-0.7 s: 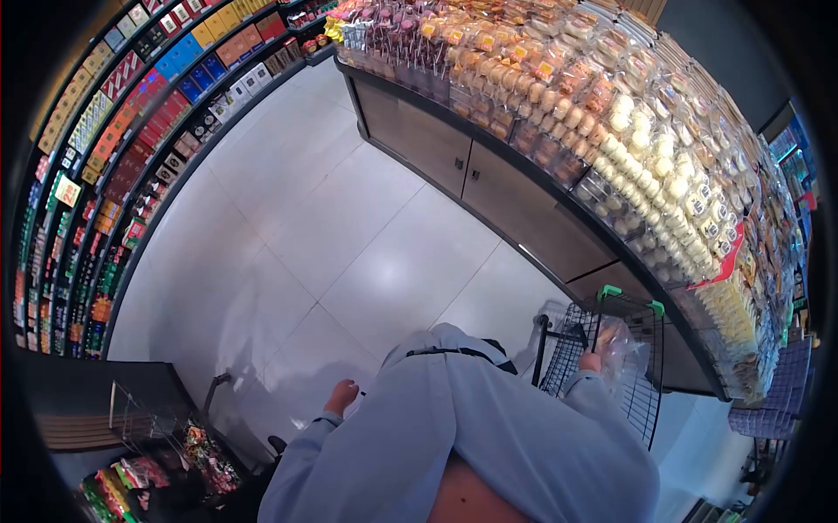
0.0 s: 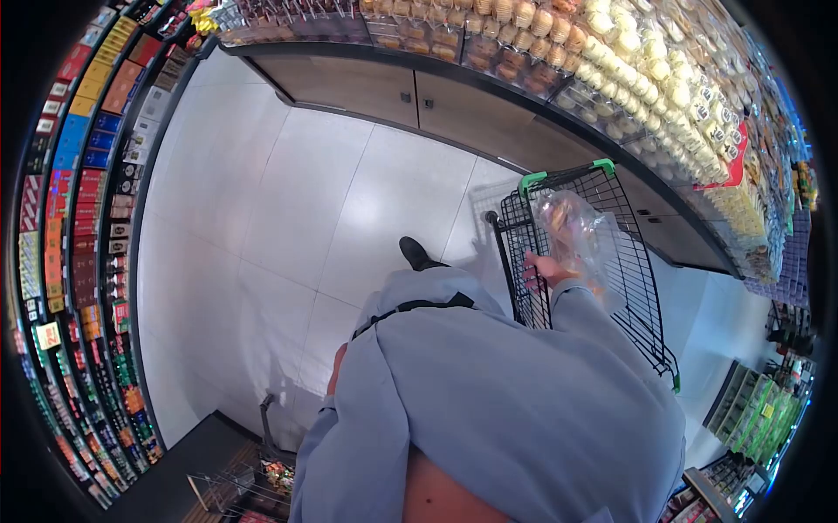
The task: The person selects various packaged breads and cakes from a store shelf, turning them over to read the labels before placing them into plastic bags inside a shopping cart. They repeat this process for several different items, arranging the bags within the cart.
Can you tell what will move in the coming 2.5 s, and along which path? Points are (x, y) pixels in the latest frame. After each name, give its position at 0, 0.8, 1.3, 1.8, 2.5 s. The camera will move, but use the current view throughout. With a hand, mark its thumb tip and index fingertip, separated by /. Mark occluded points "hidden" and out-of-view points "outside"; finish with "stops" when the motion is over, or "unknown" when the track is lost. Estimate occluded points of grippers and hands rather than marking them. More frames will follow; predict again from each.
black wire shopping cart with green trim: (583, 261) (511, 221) (470, 216) (420, 196) (400, 163)
left hand: (353, 352)/(350, 348) (284, 298)/(283, 295) (236, 296)/(239, 294) (233, 254)/(237, 251) (222, 173)/(225, 172)
right hand: (527, 253)/(524, 267) (443, 201)/(447, 216) (420, 232)/(433, 239) (365, 230)/(374, 226) (324, 205)/(333, 198)

